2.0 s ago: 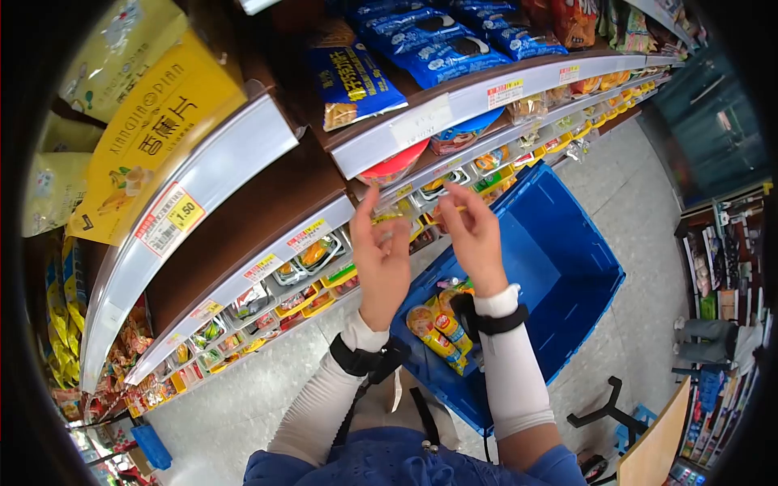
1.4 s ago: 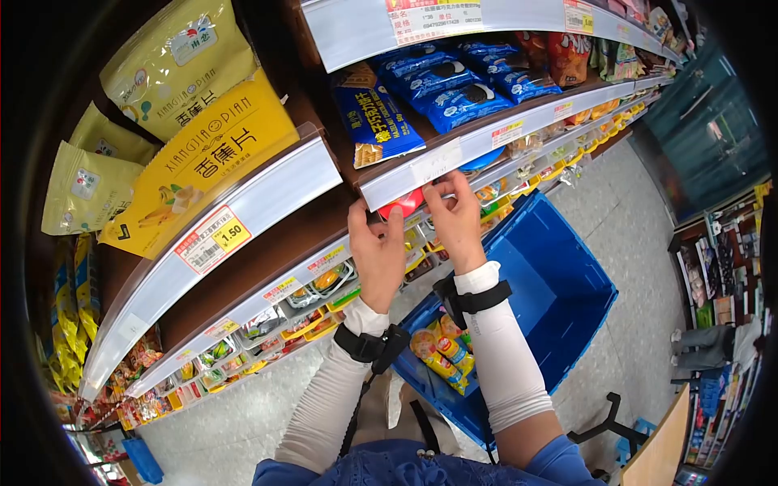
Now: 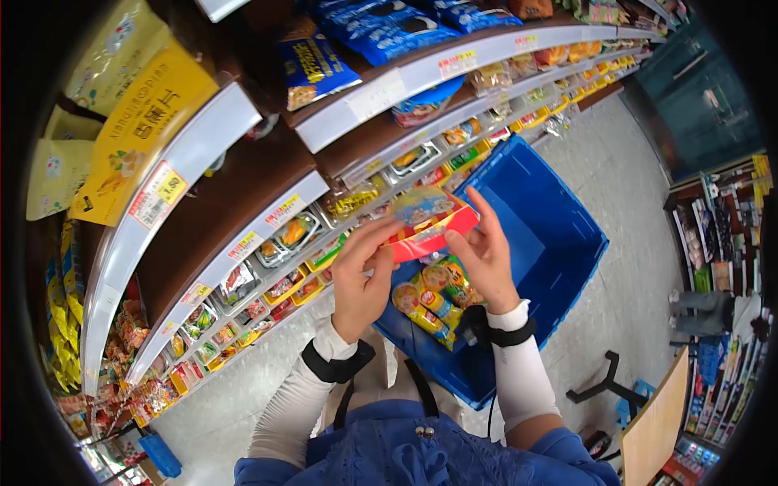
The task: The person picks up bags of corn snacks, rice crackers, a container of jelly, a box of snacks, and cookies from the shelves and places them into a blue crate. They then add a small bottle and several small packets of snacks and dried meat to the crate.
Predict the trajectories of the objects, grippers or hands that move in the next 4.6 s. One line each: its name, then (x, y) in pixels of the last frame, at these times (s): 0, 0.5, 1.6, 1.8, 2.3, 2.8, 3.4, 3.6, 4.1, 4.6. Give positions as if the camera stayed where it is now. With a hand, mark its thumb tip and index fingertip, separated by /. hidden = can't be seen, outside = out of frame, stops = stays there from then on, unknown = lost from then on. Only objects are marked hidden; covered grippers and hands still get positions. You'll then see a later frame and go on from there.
red snack box: (428, 224) (477, 282) (486, 277) stops
blue chocolate biscuit pack: (311, 64) (311, 64) (311, 64) (311, 64) (311, 64) (300, 65) (386, 158) (459, 225) (466, 290) (459, 290)
left hand: (386, 247)/(396, 224) (463, 265)/(472, 259) (473, 258)/(476, 246) (433, 222)/(433, 205) (284, 122)/(281, 121) (273, 114)/(282, 120) (345, 238)/(354, 228) (434, 267)/(426, 237) (457, 303)/(454, 288) (457, 304)/(455, 294)
right hand: (449, 237)/(469, 195) (497, 274)/(500, 269) (499, 274)/(506, 262) (473, 235)/(473, 225) (335, 72)/(353, 56) (332, 72)/(343, 73) (410, 211)/(422, 162) (471, 275)/(480, 235) (466, 301)/(475, 291) (459, 303)/(466, 300)

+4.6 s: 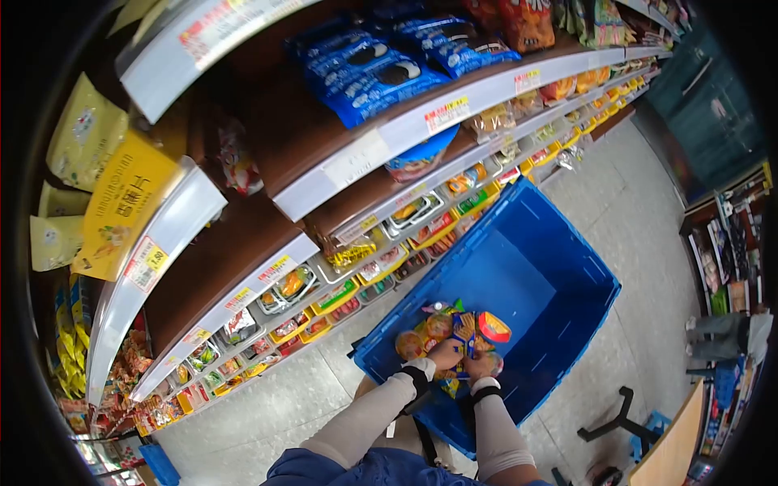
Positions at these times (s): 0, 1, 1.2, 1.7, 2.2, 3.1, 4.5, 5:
blue Oreo cookie pack: (381, 87) (381, 87) (381, 87) (372, 95) (464, 232) (469, 291) stops
left hand: (460, 355)/(459, 344) (348, 144)/(324, 131) (346, 124)/(326, 129) (343, 112)/(341, 116) (427, 256)/(424, 254) (473, 317)/(469, 311) (348, 126)/(306, 84) (346, 111)/(307, 69)
right hand: (462, 353)/(470, 350) (426, 89)/(433, 74) (407, 65)/(431, 59) (409, 74)/(419, 78) (512, 215)/(512, 195) (480, 290)/(480, 279) (384, 62)/(383, 34) (378, 78)/(380, 52)

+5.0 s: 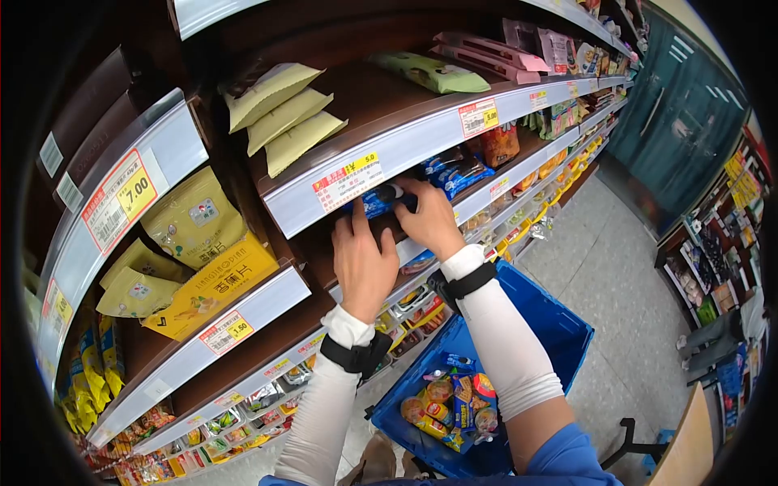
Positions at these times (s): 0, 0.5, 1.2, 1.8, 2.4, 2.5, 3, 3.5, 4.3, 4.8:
blue Oreo cookie pack: (383, 199) (461, 285) (489, 365) (483, 369) (493, 357) stops
blue brown Oreo cookie pack: (464, 177) (464, 177) (464, 177) (464, 177) (464, 177) (464, 177) (462, 178) (489, 188) (477, 351) (469, 354)
left hand: (386, 232)/(359, 199) (445, 304)/(435, 284) (482, 372)/(475, 359) (485, 372)/(477, 364) (492, 259)/(489, 236) (480, 229)/(469, 200) (462, 206)/(435, 190) (479, 215)/(465, 194) (464, 357)/(460, 344) (467, 357)/(459, 349)
right hand: (401, 205)/(401, 184) (501, 287)/(504, 274) (497, 363)/(499, 356) (488, 374)/(490, 369) (511, 252)/(513, 240) (509, 218)/(511, 203) (480, 174)/(483, 161) (504, 196)/(514, 179) (486, 349)/(488, 342) (475, 358)/(476, 351)

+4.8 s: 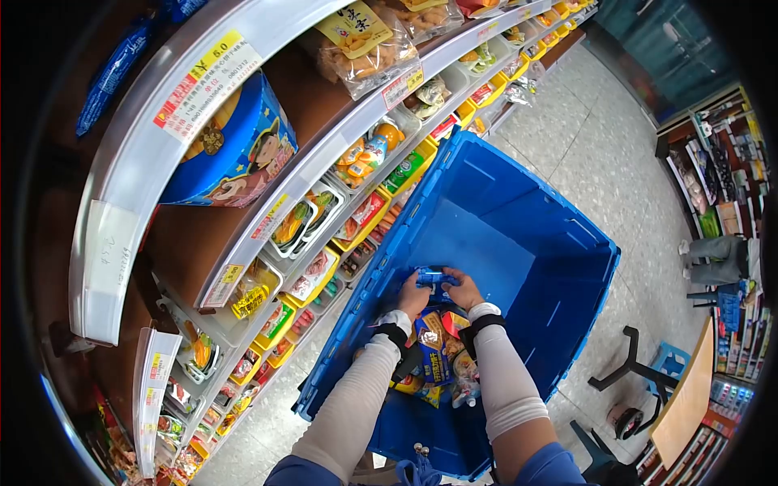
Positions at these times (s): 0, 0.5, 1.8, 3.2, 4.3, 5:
blue brown Oreo cookie pack: (433, 279) hidden (423, 293) (423, 293) hidden hidden
blue Oreo snack pack: outside outside outside (482, 308) hidden hidden
left hand: (429, 288)/(418, 272) (405, 327)/(403, 289) (188, 1)/outside (484, 310)/(481, 301) (355, 473)/(358, 450) outside/(195, 483)
right hand: (442, 284)/(444, 272) (462, 247)/(463, 228) outside (496, 310)/(497, 306) (394, 413)/(389, 398) outside/(243, 477)

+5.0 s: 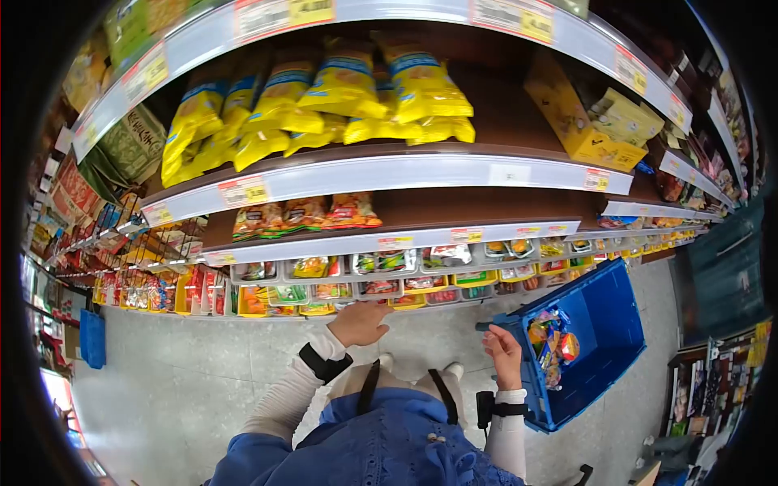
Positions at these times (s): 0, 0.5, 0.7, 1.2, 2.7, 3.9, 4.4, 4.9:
white and green snack packet: (520, 248) (520, 248) (520, 248) (520, 248) (569, 302) (547, 351) stops
white and green snack packet: (496, 249) (496, 249) (496, 249) (496, 249) (496, 249) (496, 249) (509, 251) (511, 258)
left hand: (386, 329)/(391, 313) (359, 335)/(366, 315) (373, 327)/(384, 307) (487, 299)/(489, 292) (568, 311)/(566, 307) (569, 316)/(569, 312) (508, 251)/(501, 247) (510, 264)/(508, 264)
right hand: (491, 336)/(490, 328) (468, 332)/(469, 324) (479, 326)/(478, 318) (530, 278)/(530, 273) (573, 314)/(570, 310) (559, 325)/(560, 319) (528, 247)/(529, 239) (539, 255)/(530, 255)

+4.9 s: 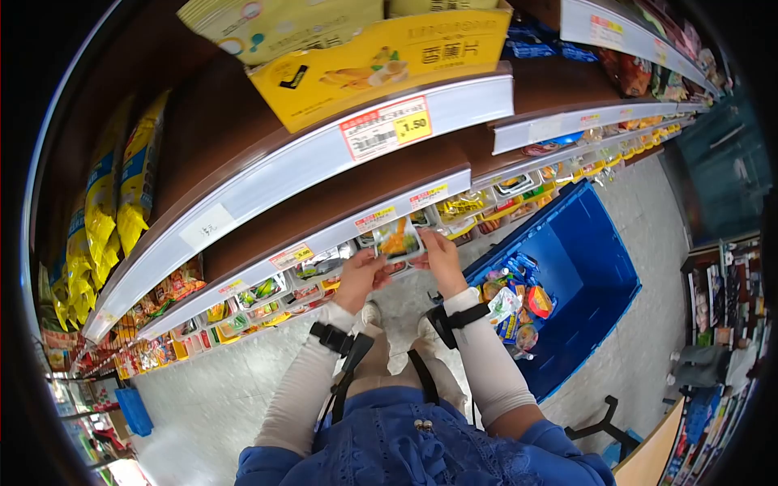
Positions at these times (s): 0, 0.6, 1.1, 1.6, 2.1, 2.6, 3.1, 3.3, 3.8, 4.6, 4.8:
white and green snack packet: (396, 241) (480, 293) (497, 308) stops
green and orange snack packet: (267, 289) (267, 289) (267, 289) (267, 289) (267, 289) (267, 289) (264, 290) (266, 297) (285, 316) (519, 326) (534, 324)
left hand: (383, 257)/(385, 255) (466, 332)/(465, 329) (505, 337)/(503, 328) (514, 336)/(511, 329) (437, 321)/(439, 308) (250, 309)/(247, 297) (246, 296)/(245, 292) (245, 292)/(243, 288) (270, 331)/(275, 332) (512, 339)/(502, 338) (521, 338)/(518, 335)
right hand: (422, 234)/(416, 233) (492, 320)/(494, 308) (510, 341)/(512, 334) (508, 338)/(515, 332) (476, 312)/(476, 300) (285, 310)/(282, 292) (267, 281)/(269, 271) (266, 281)/(267, 276) (299, 333)/(298, 329) (524, 349)/(524, 341) (525, 349)/(528, 342)

